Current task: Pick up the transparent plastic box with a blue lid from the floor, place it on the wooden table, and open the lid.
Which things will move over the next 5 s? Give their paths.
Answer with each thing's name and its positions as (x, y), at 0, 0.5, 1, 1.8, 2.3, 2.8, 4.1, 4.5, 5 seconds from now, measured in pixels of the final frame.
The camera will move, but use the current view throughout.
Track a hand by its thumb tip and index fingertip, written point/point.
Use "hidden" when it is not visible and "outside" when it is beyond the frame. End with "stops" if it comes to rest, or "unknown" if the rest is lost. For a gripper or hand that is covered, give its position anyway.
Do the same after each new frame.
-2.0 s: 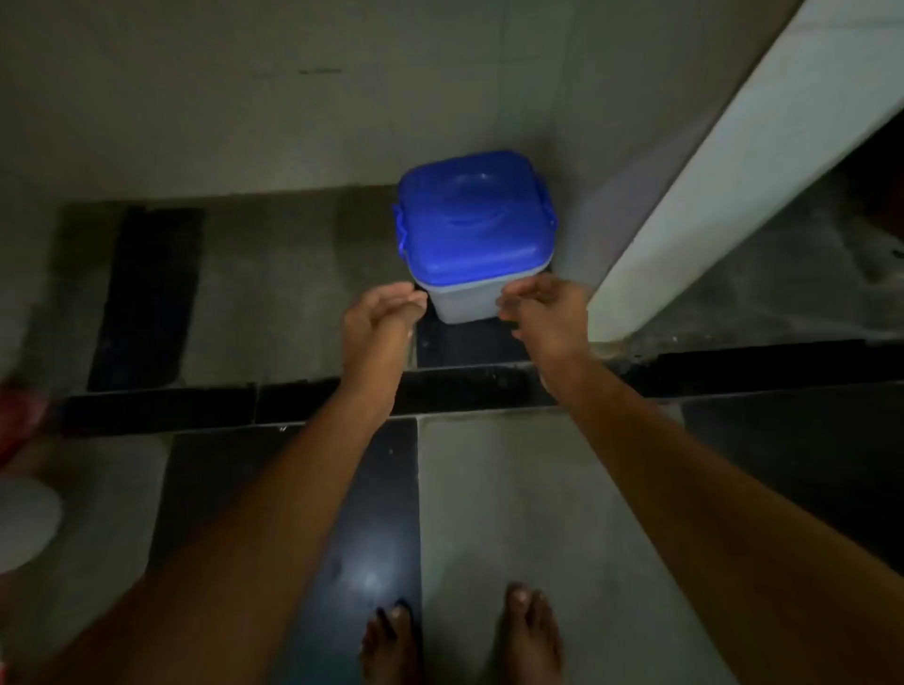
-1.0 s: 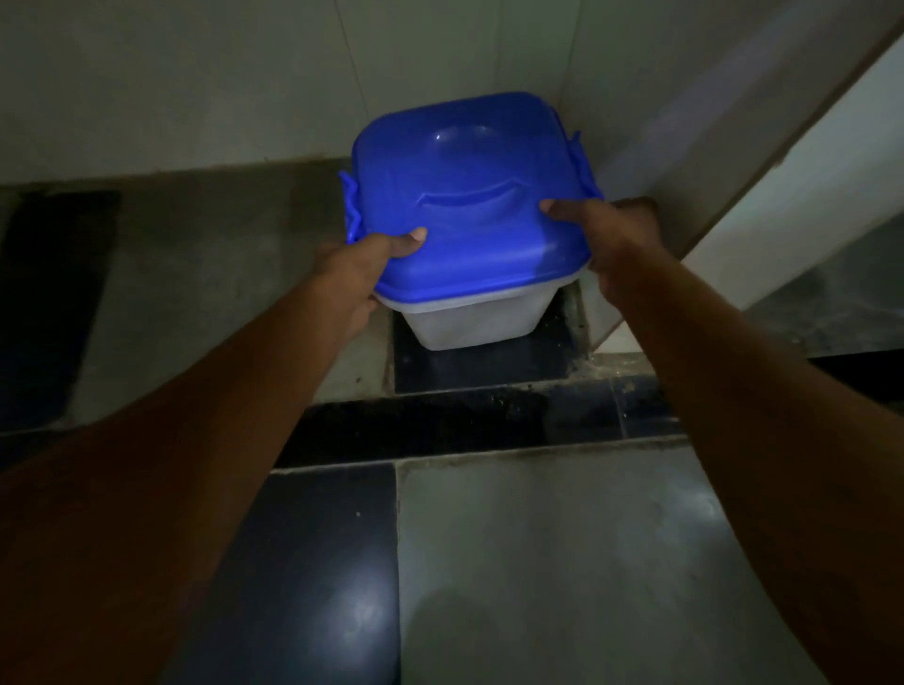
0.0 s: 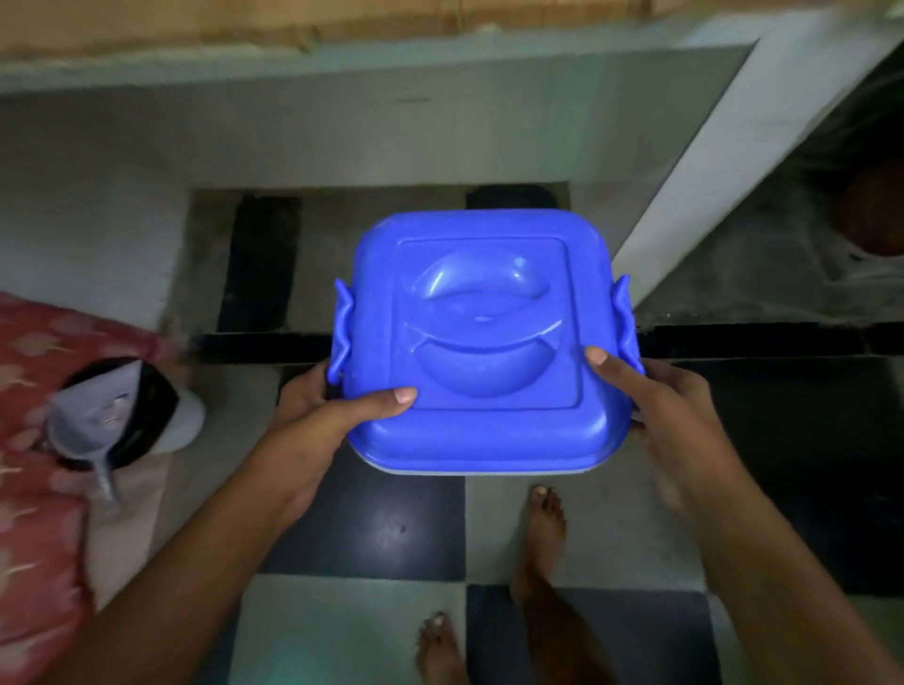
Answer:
transparent plastic box: (483, 388) hidden hidden hidden outside outside outside stops
blue plastic lid: (483, 336) hidden hidden hidden outside outside outside stops

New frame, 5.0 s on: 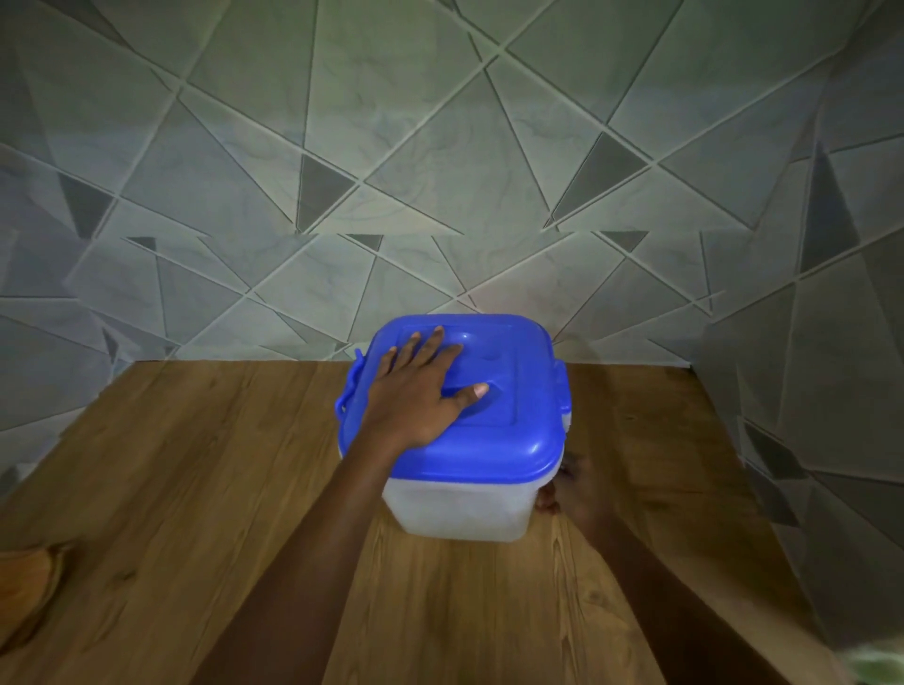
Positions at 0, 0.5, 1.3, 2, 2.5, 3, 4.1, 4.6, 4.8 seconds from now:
blue plastic lid: (455, 395) (455, 395) (455, 395) (455, 395) (443, 393) (448, 385) (670, 373) (663, 425) (662, 442)
left hand: (481, 384)/(459, 339) (480, 377)/(459, 339) (361, 348)/(358, 386) (343, 387)/(356, 390) (355, 356)/(371, 367) (357, 346)/(375, 360) (642, 383)/(610, 350) (643, 453)/(593, 426) (644, 500)/(607, 457)
right hand: (555, 471)/(540, 482) (541, 337)/(534, 340) (514, 351)/(526, 338) (525, 345)/(538, 330) (501, 350)/(527, 360) (517, 353)/(541, 342) (743, 437)/(750, 432) (699, 485)/(708, 484) (684, 491)/(675, 495)

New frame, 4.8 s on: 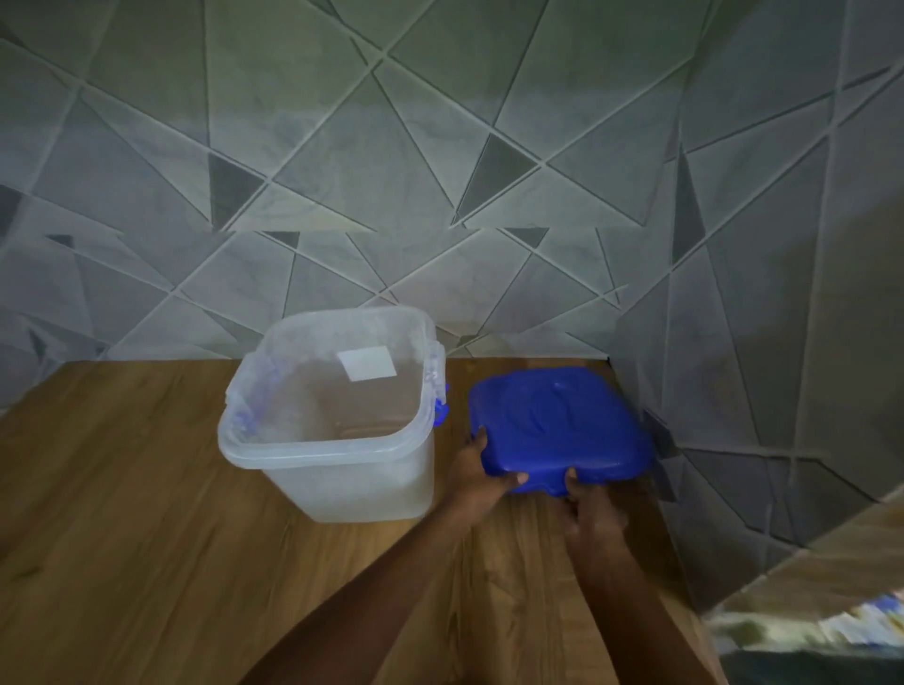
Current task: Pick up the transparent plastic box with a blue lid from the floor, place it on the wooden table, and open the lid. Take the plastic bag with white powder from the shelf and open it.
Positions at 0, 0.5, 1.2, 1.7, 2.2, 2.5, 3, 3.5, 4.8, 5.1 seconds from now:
blue plastic lid: (558, 427) (542, 449) (546, 446) (534, 461) stops
left hand: (527, 480)/(502, 441) (515, 501)/(482, 459) (498, 482)/(486, 459) (432, 484)/(437, 467) (8, 468)/(16, 446) outside outside outside outside outside
right hand: (565, 470)/(560, 475) (571, 485)/(617, 503) (581, 486)/(627, 479) (483, 472)/(488, 460) (147, 438)/(135, 431) outside outside outside outside outside

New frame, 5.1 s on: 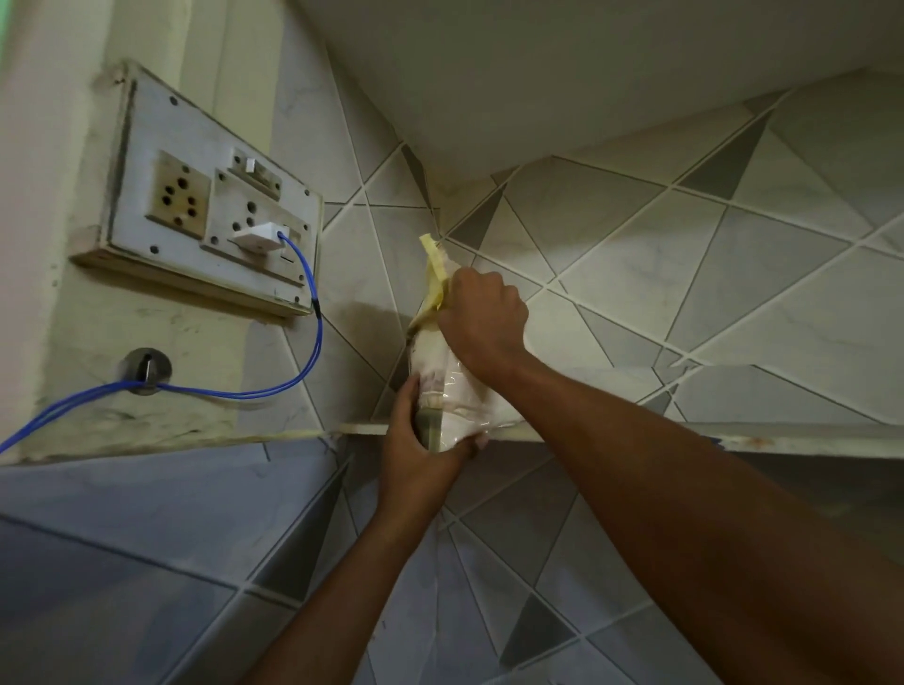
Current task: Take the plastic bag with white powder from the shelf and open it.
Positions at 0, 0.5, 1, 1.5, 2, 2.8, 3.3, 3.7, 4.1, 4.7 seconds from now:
zippered plastic bag of white powder: (463, 353) (514, 345) (657, 367) outside outside outside outside outside outside outside
left hand: (490, 436)/(425, 369) (471, 380)/(497, 368) (567, 383)/(612, 362) unknown
right hand: (438, 303)/(456, 290) (582, 257)/(579, 254) (878, 153)/(867, 145) unknown

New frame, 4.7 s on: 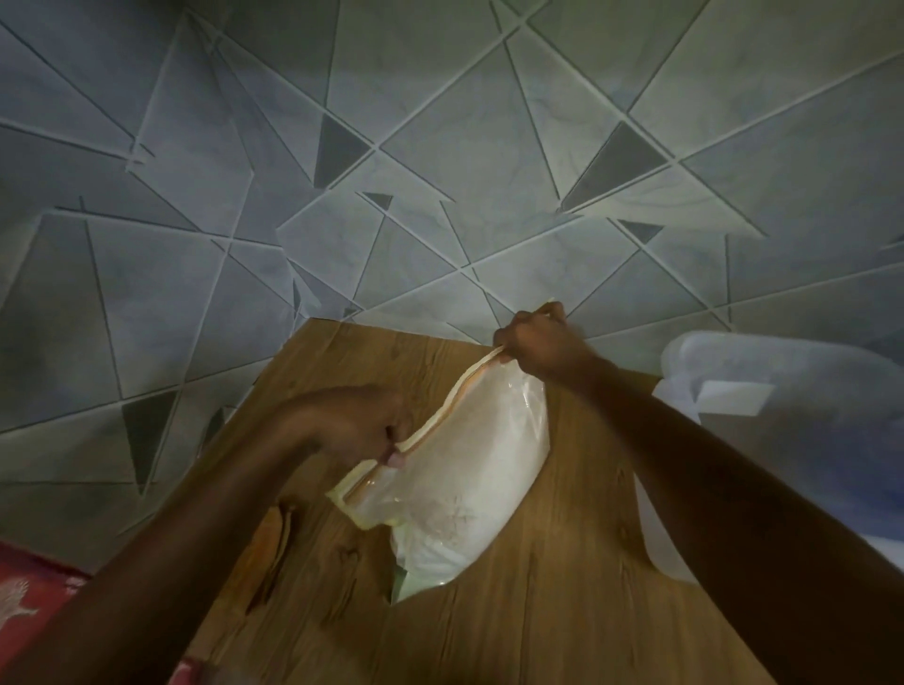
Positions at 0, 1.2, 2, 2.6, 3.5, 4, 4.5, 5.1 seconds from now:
left hand: (405, 458)/(399, 471) (515, 339)/(505, 334) (520, 306)/(516, 308) (508, 347)/(495, 351) (468, 386)/(446, 390) (445, 404)/(423, 416) (391, 444)/(377, 470) (391, 461)/(376, 462)
right hand: (519, 348)/(500, 349) (551, 333)/(537, 328) (512, 363)/(497, 357) (513, 391)/(493, 384) (420, 455)/(401, 457) (383, 500)/(375, 501) (477, 406)/(438, 359) (489, 370)/(470, 361)

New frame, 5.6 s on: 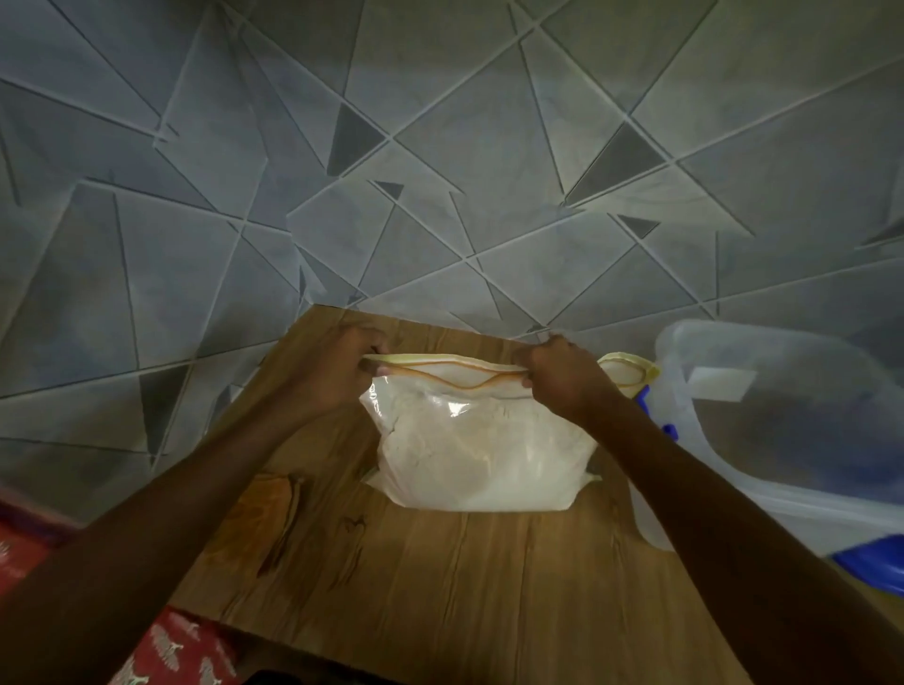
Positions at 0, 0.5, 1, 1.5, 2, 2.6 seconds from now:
zippered plastic bag of white powder: (484, 435) (482, 435) (478, 436) (474, 438) (458, 412) (441, 313)
left hand: (388, 371)/(385, 370) (388, 368)/(382, 361) (383, 435)/(398, 430) (361, 469)/(374, 468) (350, 436)/(368, 433) (276, 303)/(312, 303)
right hand: (526, 373)/(517, 355) (482, 392)/(487, 379) (484, 386)/(475, 381) (483, 385)/(469, 381) (475, 360)/(463, 354) (472, 233)/(482, 254)

